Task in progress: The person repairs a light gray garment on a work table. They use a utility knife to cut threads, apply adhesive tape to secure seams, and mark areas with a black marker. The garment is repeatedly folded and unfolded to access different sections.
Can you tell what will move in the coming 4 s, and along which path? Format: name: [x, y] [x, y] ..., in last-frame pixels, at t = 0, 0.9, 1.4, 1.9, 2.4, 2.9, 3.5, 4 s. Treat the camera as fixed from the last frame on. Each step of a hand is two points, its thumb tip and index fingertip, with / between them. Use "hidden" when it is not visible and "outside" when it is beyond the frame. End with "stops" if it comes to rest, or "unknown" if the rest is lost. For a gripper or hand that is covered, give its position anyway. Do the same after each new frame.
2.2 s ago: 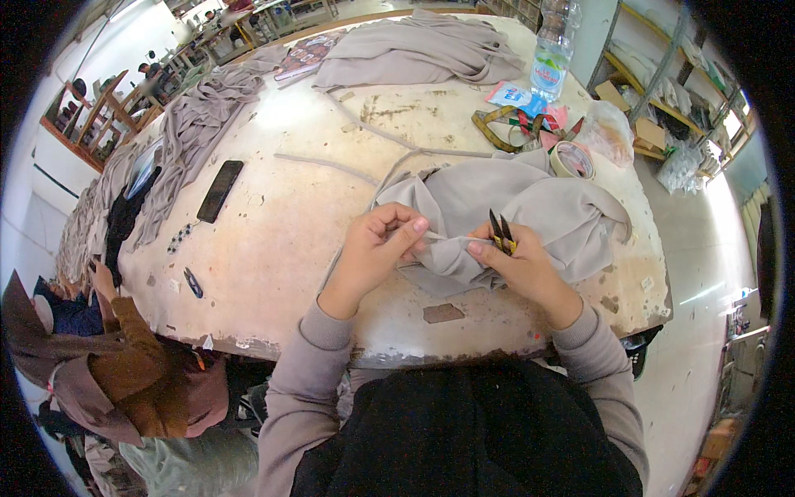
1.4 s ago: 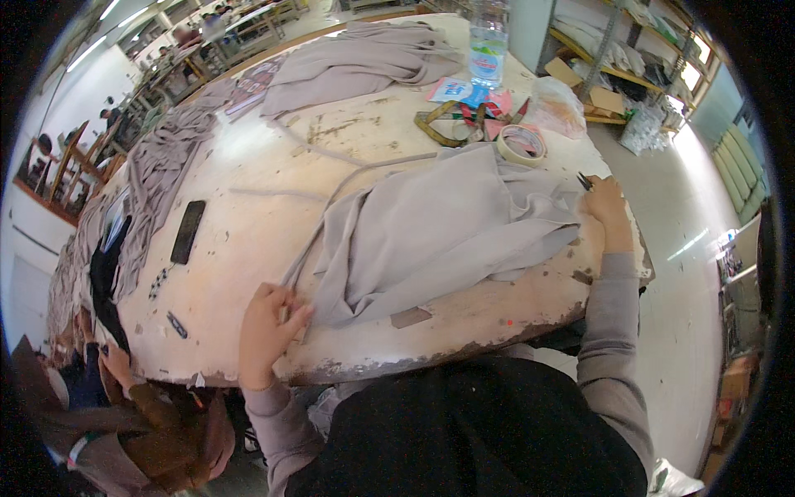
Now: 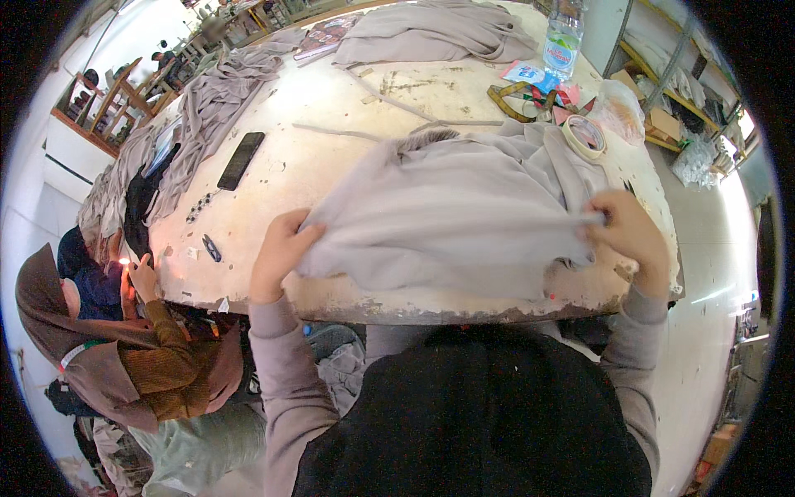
light gray garment: [453, 217] [465, 135] [452, 183] [438, 200] [439, 207] [418, 207] [438, 207] [449, 212]
left hand: [324, 231]/[321, 233] [245, 132]/[264, 136] [299, 185]/[292, 186] [316, 185]/[299, 185] [287, 208]/[284, 204] [265, 206]/[267, 193] [289, 222]/[287, 212] [276, 217]/[260, 200]
right hand: [579, 241]/[577, 211] [631, 181]/[630, 168] [562, 201]/[567, 186] [538, 152]/[538, 138] [601, 204]/[608, 193] [564, 114]/[559, 97] [597, 216]/[599, 188] [555, 295]/[541, 247]

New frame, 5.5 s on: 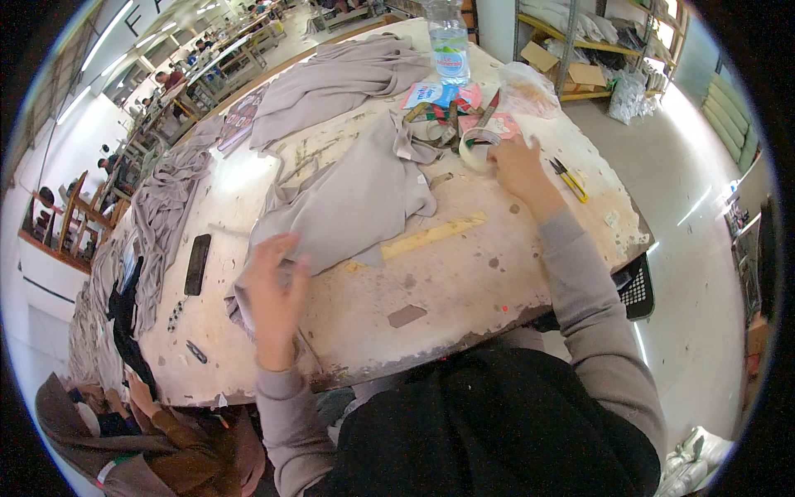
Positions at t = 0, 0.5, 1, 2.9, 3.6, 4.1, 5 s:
light gray garment: [342, 211] [342, 211] [342, 211] [342, 211] [342, 211] [342, 211] [311, 229]
masking tape roll: [478, 149] [419, 287] [430, 261] [386, 263] [386, 255] [356, 247] [508, 158]
piece of masking tape: hidden hidden hidden hidden [416, 259] [544, 128] [328, 194]
left hand: [301, 263]/[288, 242] [423, 284]/[415, 270] [411, 277]/[422, 269] [413, 291]/[404, 290] [400, 279]/[402, 289] [349, 249]/[376, 268] [216, 316]/[210, 303]
right hand: [491, 163]/[490, 145] [422, 273]/[439, 271] [434, 221]/[444, 246] [424, 263]/[421, 250] [428, 253]/[432, 243] [512, 147]/[492, 138] [392, 213]/[359, 187]

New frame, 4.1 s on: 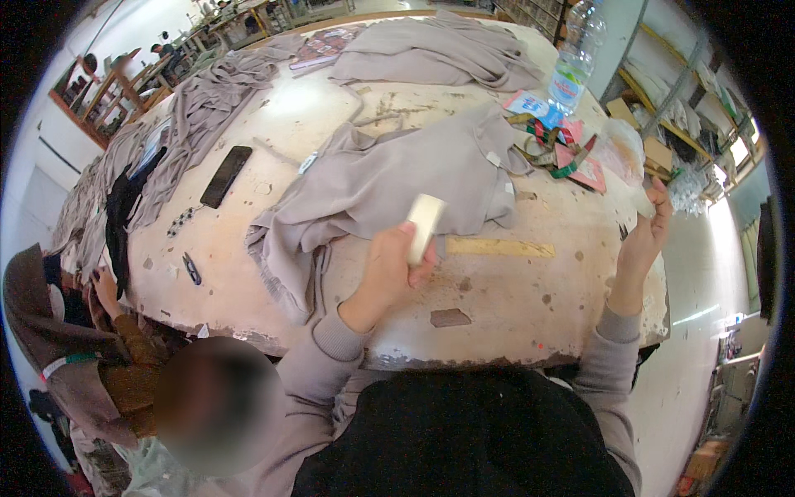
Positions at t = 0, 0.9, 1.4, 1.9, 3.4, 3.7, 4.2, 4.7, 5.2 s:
light gray garment: [385, 186] [370, 185] [466, 243] [447, 215] [478, 252] [471, 255] [462, 229] [463, 225] [473, 227]
masking tape roll: [424, 226] [598, 209] stops
piece of masking tape: [645, 203] [414, 160] [633, 154] [643, 157] [623, 159] [515, 232] [537, 239] [449, 287] [434, 275]
left hand: [423, 228]/[441, 258] [236, 242]/[233, 225] [328, 221]/[314, 196] [272, 205]/[263, 178] [373, 232]/[378, 222] [412, 278]/[418, 241] [417, 287]/[429, 251] [426, 341]/[442, 315] [429, 347]/[445, 300]
right hand: [611, 203]/[596, 185] [470, 207]/[449, 167] [612, 218]/[632, 163] [615, 211]/[628, 161] [608, 215]/[631, 163] [516, 289]/[535, 228] [543, 255]/[548, 239] [447, 292]/[453, 275] [426, 258]/[428, 207]

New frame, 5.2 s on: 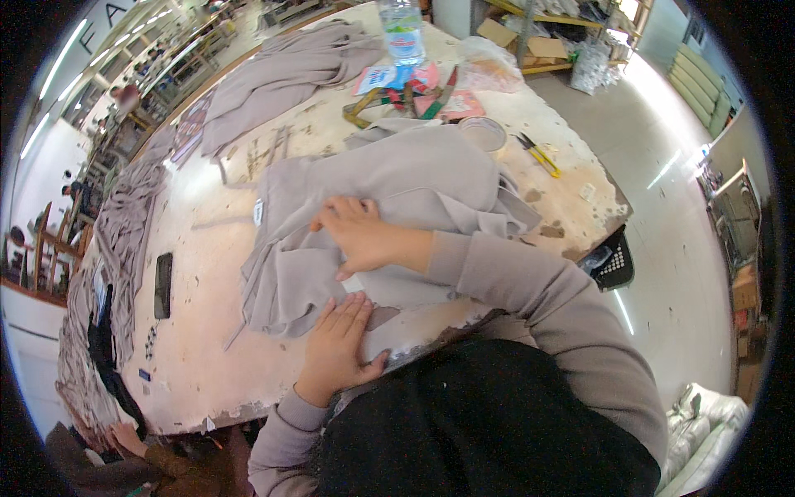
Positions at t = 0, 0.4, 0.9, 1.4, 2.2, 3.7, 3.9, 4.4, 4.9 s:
light gray garment: [379, 217] [369, 229] [316, 222] [315, 218] [329, 213] [347, 216] stops
piece of masking tape: [353, 285] [386, 278] stops
black pen: hidden hidden hidden hidden [468, 104] [420, 225] stops
multicolored measuring tape: [400, 103] [400, 103] [400, 103] [413, 91] [403, 101] stops
left hand: [381, 350]/[369, 302] [346, 338]/[339, 305] [317, 325]/[299, 290] [289, 263]/[284, 242] [357, 277]/[348, 269] [389, 295]/[376, 256] stops
right hand: [342, 272]/[320, 227] [390, 228]/[406, 173] [347, 185]/[349, 149] [444, 113]/[441, 106] [440, 67]/[418, 95] [378, 264]/[397, 253] [378, 261]/[396, 253] [378, 257]/[396, 249] [379, 252]/[395, 245]

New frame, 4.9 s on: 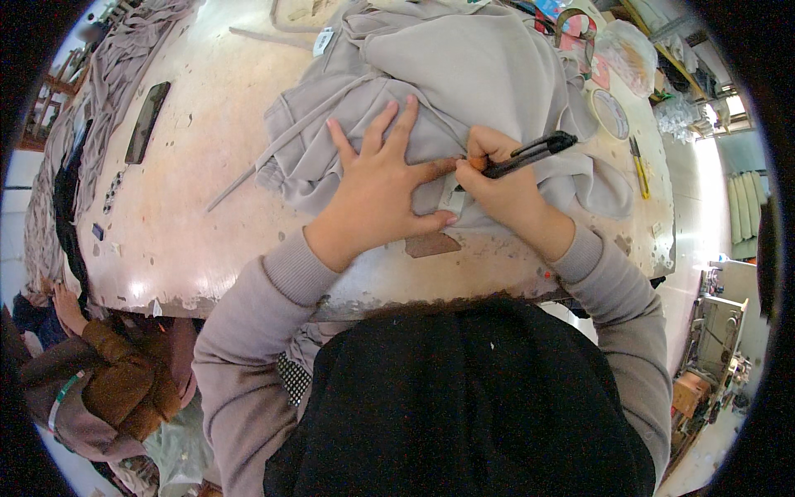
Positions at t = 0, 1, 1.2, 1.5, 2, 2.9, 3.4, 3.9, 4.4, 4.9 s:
light gray garment: [441, 102] [408, 112] [335, 119] [353, 132] [702, 221] hidden hidden hidden hidden hidden
light gray garment: outside outside outside outside outside outside outside [345, 66] [324, 152] [320, 172]
black pen: [524, 157] [619, 63] [594, 60] [601, 73] stops
left hand: [447, 219]/[444, 165] [252, 134]/[257, 117] [234, 112]/[211, 87] [318, 121]/[310, 87] [396, 156]/[379, 60] [372, 135]/[361, 92] [364, 112]/[326, 59] [315, 148]/[307, 119] [216, 135]/[198, 114] [382, 230]/[353, 184]
right hand: [458, 164]/[485, 167] [612, 86]/[626, 74] [590, 71]/[608, 52] [442, 148]/[488, 39] [692, 208]/[720, 212] outside [371, 55]/[355, 52] [424, 84]/[413, 49] [537, 60]/[533, 60] [477, 155]/[464, 131]

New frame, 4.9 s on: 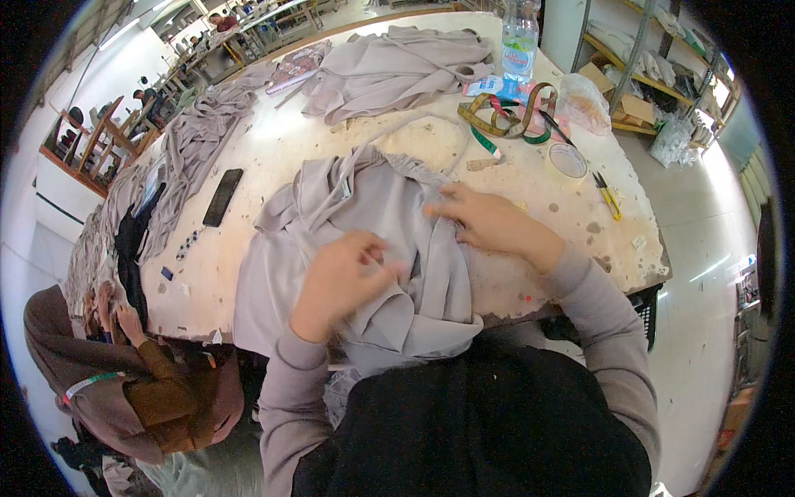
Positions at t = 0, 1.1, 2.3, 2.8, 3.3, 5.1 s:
light gray garment: [360, 255] [357, 199] [384, 210] [383, 234] [405, 218] [398, 232]
left hand: [395, 271]/[377, 245] [287, 242]/[285, 222] [306, 68]/[308, 63] [347, 209]/[351, 188] [364, 193]/[360, 199] [361, 202]/[354, 204]
right hand: [460, 219]/[449, 204] [502, 161]/[493, 155] [483, 180]/[485, 183] [467, 178]/[475, 172] [531, 139]/[529, 144] [538, 141]/[527, 151]

